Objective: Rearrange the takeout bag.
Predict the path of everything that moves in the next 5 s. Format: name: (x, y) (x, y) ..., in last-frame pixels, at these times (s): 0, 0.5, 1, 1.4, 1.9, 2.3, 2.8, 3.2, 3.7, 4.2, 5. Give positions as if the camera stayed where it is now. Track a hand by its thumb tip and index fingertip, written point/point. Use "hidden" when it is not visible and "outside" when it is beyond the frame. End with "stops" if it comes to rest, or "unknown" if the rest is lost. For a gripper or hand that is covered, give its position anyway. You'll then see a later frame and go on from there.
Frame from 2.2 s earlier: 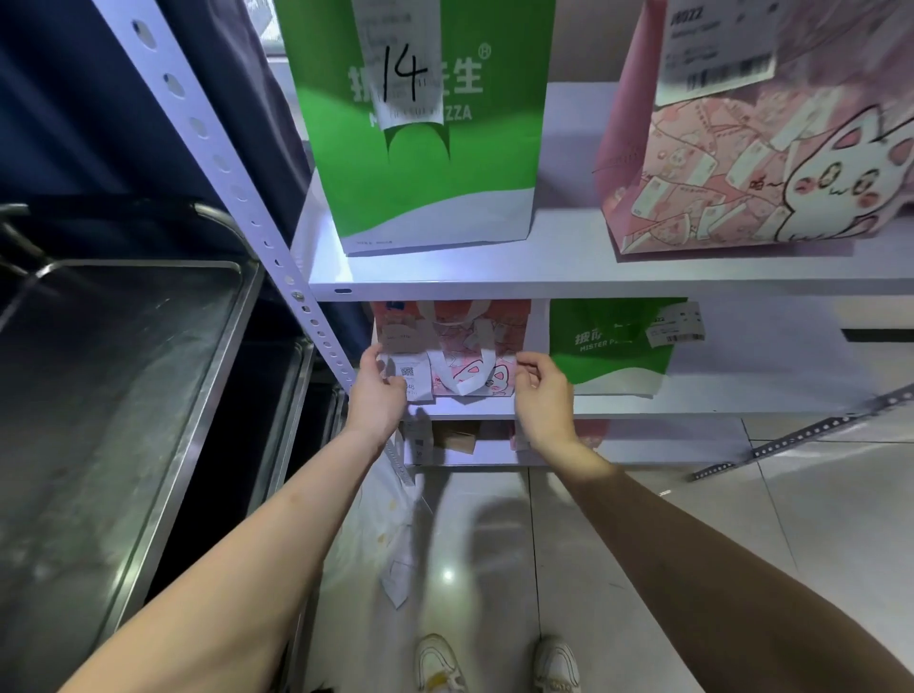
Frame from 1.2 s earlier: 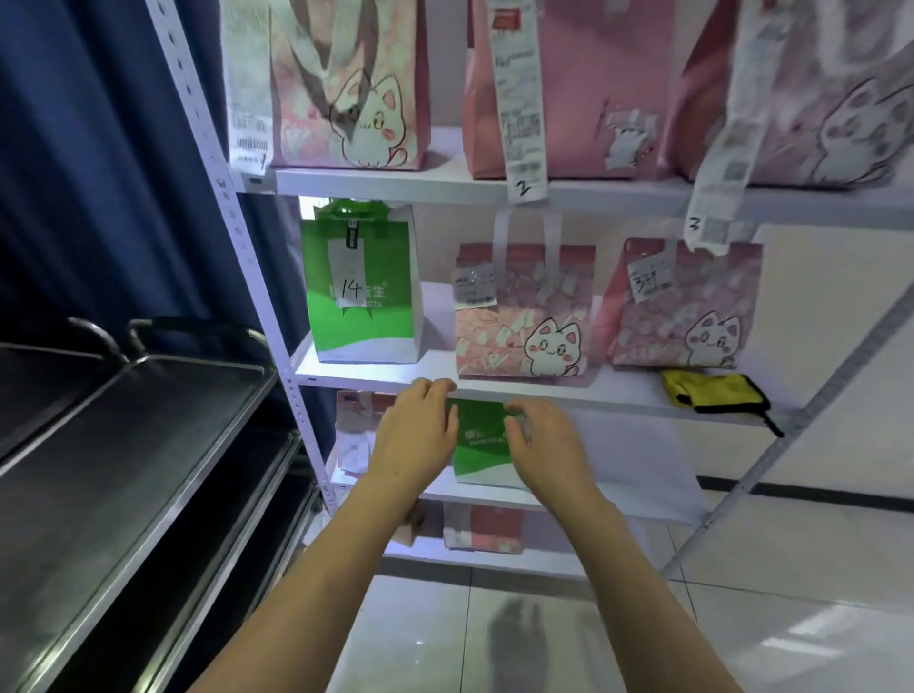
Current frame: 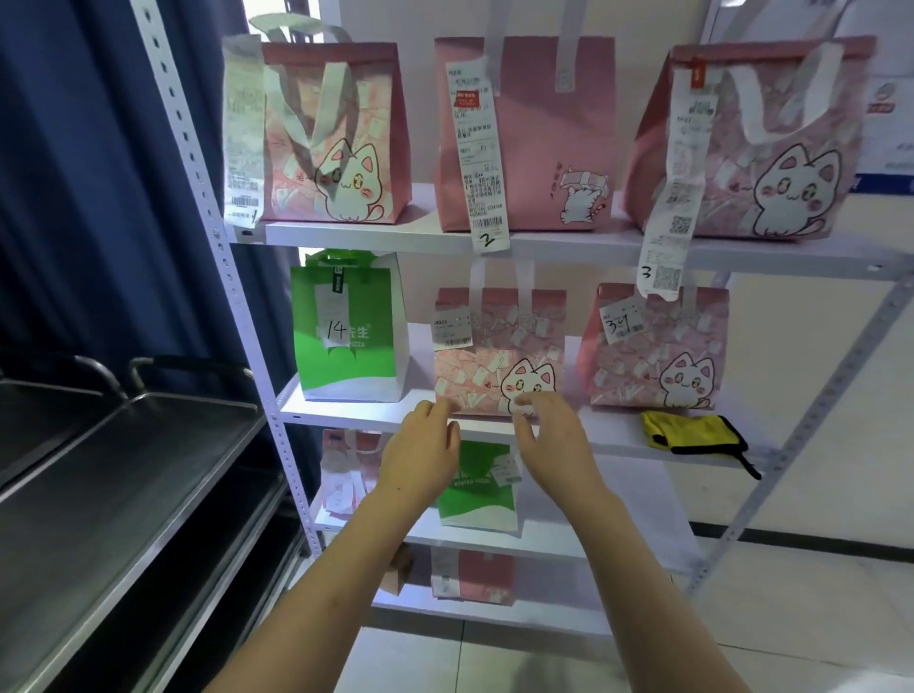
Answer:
pink cat-print bag with small barcode label: (498, 351) (498, 353) (503, 370) (569, 396) (696, 443) (767, 449) (763, 437) (725, 425) (660, 423) (628, 394) (644, 375)
pink cat-print bag labelled 3-1: (658, 347) (658, 347) (658, 347) (658, 347) (658, 347) (652, 338) (642, 346) (579, 351) (517, 355) (490, 347) (487, 346)
left hand: (452, 419)/(456, 405) (442, 368)/(434, 350) (438, 363)/(439, 371) (497, 380)/(498, 389) (609, 416)/(610, 419) (616, 372)/(608, 367) (595, 355)/(594, 362) (534, 365)/(536, 365) (463, 363)/(467, 366) (432, 354)/(436, 353) (428, 353)/(432, 350)
right hand: (520, 412)/(516, 399) (549, 357)/(559, 335) (567, 360)/(560, 372) (646, 388)/(635, 398) (810, 453)/(791, 453) (898, 467)/(880, 463) (881, 448)/(864, 444) (832, 433)/(817, 433) (753, 423)/(738, 427) (710, 391)/(698, 390) (720, 373)/(708, 373)

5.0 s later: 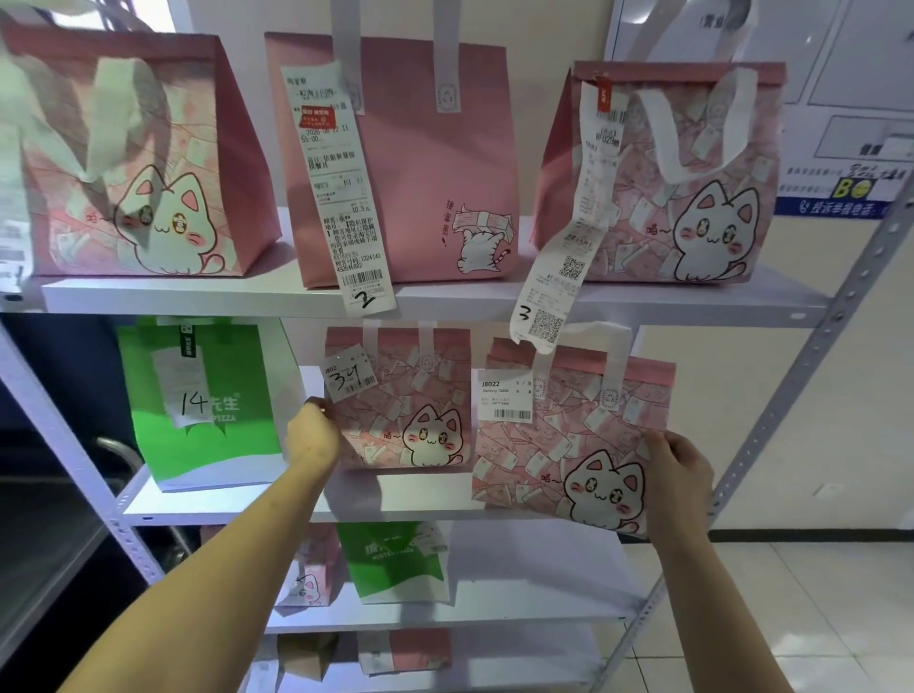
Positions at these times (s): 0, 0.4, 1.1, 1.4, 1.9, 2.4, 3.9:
pink cat-print bag with small barcode label: (571, 437) (575, 433) (565, 402) (560, 395) (550, 400) (548, 404) (558, 384)
left hand: (321, 419)/(328, 413) (338, 411)/(328, 405) (495, 386)/(498, 391) (511, 377)/(509, 382) (516, 400)/(517, 406) (520, 407)/(517, 409) (456, 503)/(455, 489)
right hand: (652, 437)/(639, 435) (655, 440)/(643, 437) (650, 394)/(639, 390) (651, 368)/(639, 363) (645, 393)/(637, 390) (651, 405)/(643, 400) (586, 498)/(578, 481)

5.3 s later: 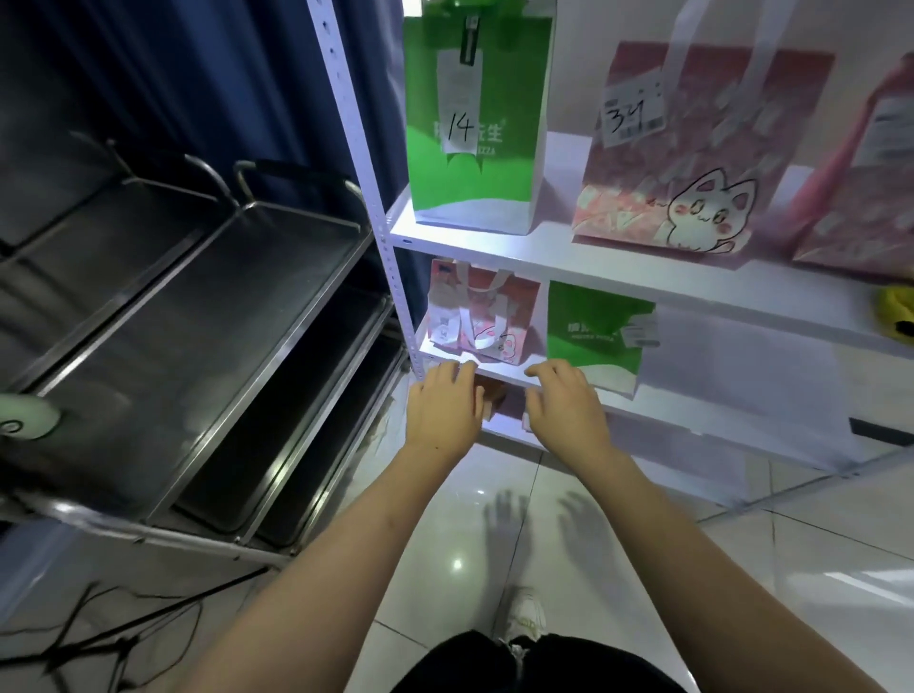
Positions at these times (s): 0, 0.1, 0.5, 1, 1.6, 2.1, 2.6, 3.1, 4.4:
pink cat-print bag with long receipt and blue tape: (480, 312) (480, 312) (480, 312) (480, 312) (480, 312) (480, 312) (481, 302) (475, 317) (547, 374)
left hand: (475, 386)/(469, 375) (471, 390)/(466, 381) (443, 379)/(442, 365) (427, 345)/(431, 335) (425, 333)/(432, 326) (442, 316)/(434, 298) (441, 300)/(425, 281) (430, 314)/(431, 315) (460, 321)/(461, 328)
right hand: (536, 393)/(532, 378) (527, 395)/(524, 381) (497, 384)/(494, 371) (478, 369)/(484, 356) (488, 360)/(495, 346) (519, 352)/(533, 335) (518, 343)/(539, 328) (512, 349)/(525, 331) (665, 403)/(657, 396)

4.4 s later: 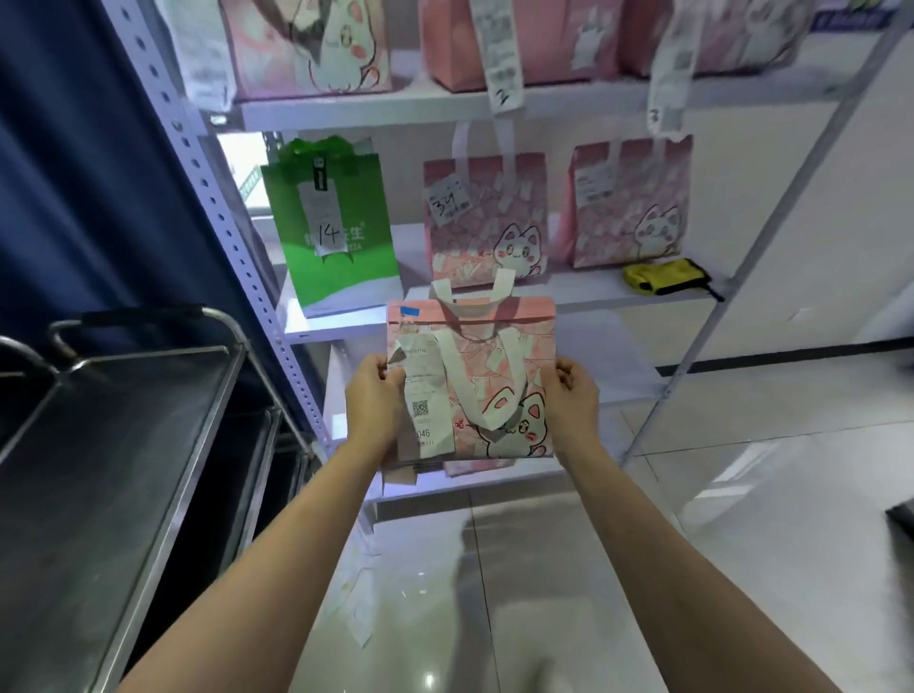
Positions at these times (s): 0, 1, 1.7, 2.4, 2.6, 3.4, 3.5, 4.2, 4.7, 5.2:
pink cat-print bag with small barcode label: (630, 201) (630, 201) (596, 210) (601, 227) (599, 224) (599, 246) (586, 253) (525, 295) (523, 333) (535, 339)
pink cat-print bag with long receipt and blue tape: (471, 380) (677, 305) (738, 243) (744, 241) (756, 245) (790, 270) (783, 270) (732, 250) (694, 246) (646, 226)
left hand: (393, 369)/(396, 375) (608, 286)/(608, 291) (607, 213)/(592, 211) (601, 217)/(594, 217) (623, 207)/(618, 211) (625, 240)/(624, 248) (608, 243)/(607, 248) (498, 262)/(500, 267) (488, 299)/(493, 304) (509, 300)/(510, 307)
right hand: (549, 368)/(542, 367) (777, 289)/(767, 297) (830, 234)/(821, 236) (834, 235)/(824, 234) (853, 233)/(845, 233) (910, 255)/(895, 260) (903, 255)/(887, 259) (837, 238)/(825, 241) (773, 238)/(763, 243) (719, 212)/(708, 216)

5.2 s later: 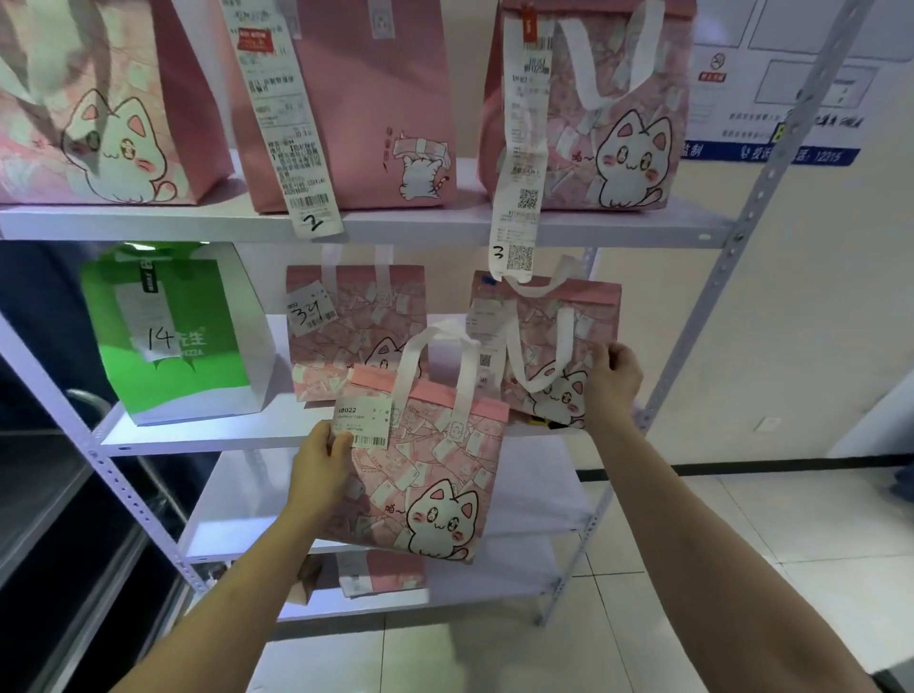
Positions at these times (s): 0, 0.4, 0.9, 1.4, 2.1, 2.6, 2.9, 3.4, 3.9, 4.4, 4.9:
pink cat-print bag with small barcode label: (417, 463) (433, 451) (432, 461) (427, 457) (420, 446) (346, 502) (294, 560) (257, 594) (256, 549) (262, 499) (272, 492)
pink cat-print bag with long receipt and blue tape: (544, 347) (523, 327) (520, 325) (517, 329) (534, 332) stops
left hand: (345, 436)/(348, 443) (371, 425)/(377, 430) (373, 433)/(380, 436) (371, 431)/(378, 436) (350, 431)/(357, 433) (225, 499)/(236, 501) (165, 557)/(173, 562) (140, 590)/(151, 596) (153, 545)/(160, 549) (167, 507)/(179, 501) (192, 501)/(192, 494)
right hand: (602, 351)/(593, 352) (588, 315)/(580, 314) (586, 310)/(582, 314) (584, 322)/(584, 321) (544, 369)/(543, 365) (402, 483)/(398, 481) (338, 530)/(333, 531) (302, 542)/(298, 545) (295, 511)/(293, 514) (299, 478)/(297, 480) (305, 484)/(303, 489)

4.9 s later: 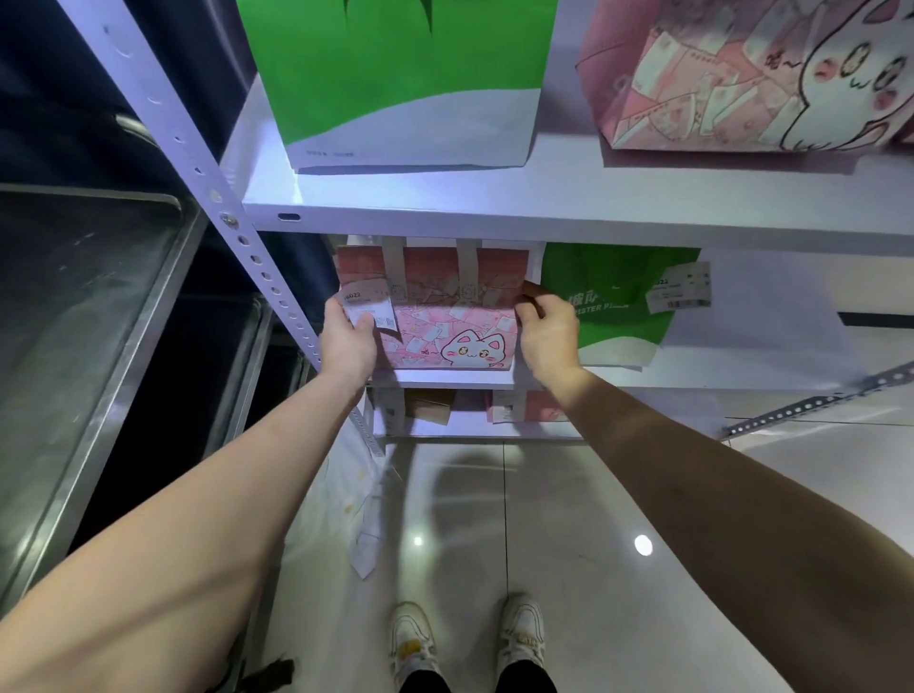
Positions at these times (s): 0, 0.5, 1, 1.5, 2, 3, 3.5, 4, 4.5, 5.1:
left hand: (361, 316)/(353, 304) (368, 317)/(333, 288) (384, 342)/(352, 307) (444, 418)/(432, 395) (500, 502)/(497, 484) (433, 482)/(433, 470) (409, 473)/(407, 465) (411, 472)/(407, 459) (463, 457)/(461, 444) (500, 401)/(494, 400)
right hand: (526, 306)/(517, 313) (523, 313)/(518, 302) (533, 342)/(530, 310) (556, 405)/(545, 390) (592, 496)/(578, 483) (492, 472)/(484, 468) (438, 461)/(433, 446) (445, 473)/(442, 456) (506, 450)/(507, 434) (576, 401)/(588, 387)

